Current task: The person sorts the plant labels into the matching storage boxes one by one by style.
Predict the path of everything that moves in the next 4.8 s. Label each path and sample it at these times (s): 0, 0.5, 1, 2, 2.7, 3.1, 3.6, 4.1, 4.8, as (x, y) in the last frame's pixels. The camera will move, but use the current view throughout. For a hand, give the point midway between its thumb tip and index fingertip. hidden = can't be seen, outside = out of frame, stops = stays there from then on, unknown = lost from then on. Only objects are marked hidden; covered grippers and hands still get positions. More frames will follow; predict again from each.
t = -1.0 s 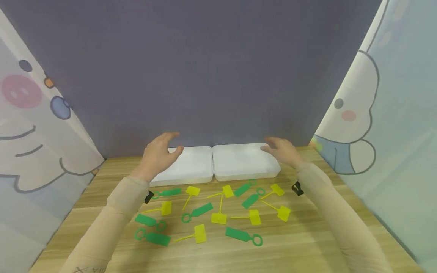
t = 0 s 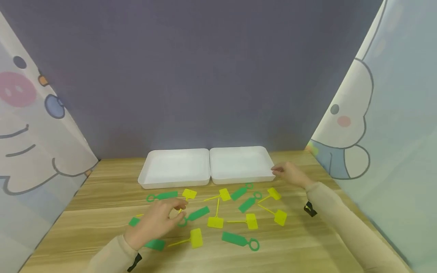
left hand: (184, 214) (185, 218) (184, 222) (181, 232) (178, 211) (181, 213) (179, 212) (178, 210) (177, 209)
right hand: (275, 174) (278, 166) (276, 170) stops

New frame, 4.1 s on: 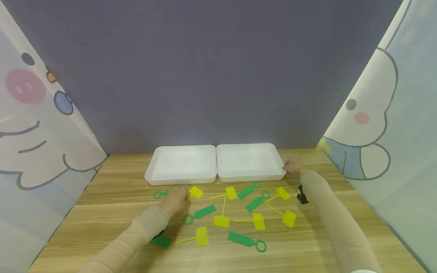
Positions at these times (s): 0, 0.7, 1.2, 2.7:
yellow T-shaped plant label: (195, 193) (197, 196) (196, 197) (211, 188)
left hand: (183, 208) (183, 207) (182, 206) (196, 195)

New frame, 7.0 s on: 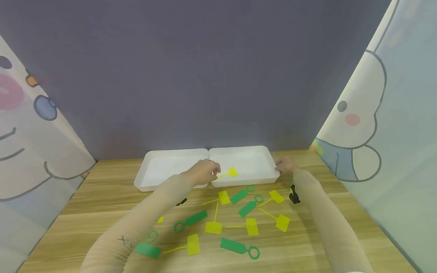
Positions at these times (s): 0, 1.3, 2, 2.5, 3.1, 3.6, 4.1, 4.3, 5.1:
yellow T-shaped plant label: (160, 220) (160, 220) (157, 216) (157, 217) (157, 215) (158, 214) (166, 211) (173, 208) (209, 183)
left hand: (217, 177) (144, 221) (140, 225) (140, 225) (142, 224) (142, 224) (148, 220) (155, 217) (190, 187)

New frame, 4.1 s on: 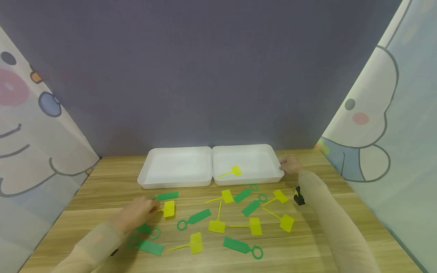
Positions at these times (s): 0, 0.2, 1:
yellow T-shaped plant label: (168, 209) (175, 207) (212, 181)
left hand: (151, 218) (157, 215) (193, 185)

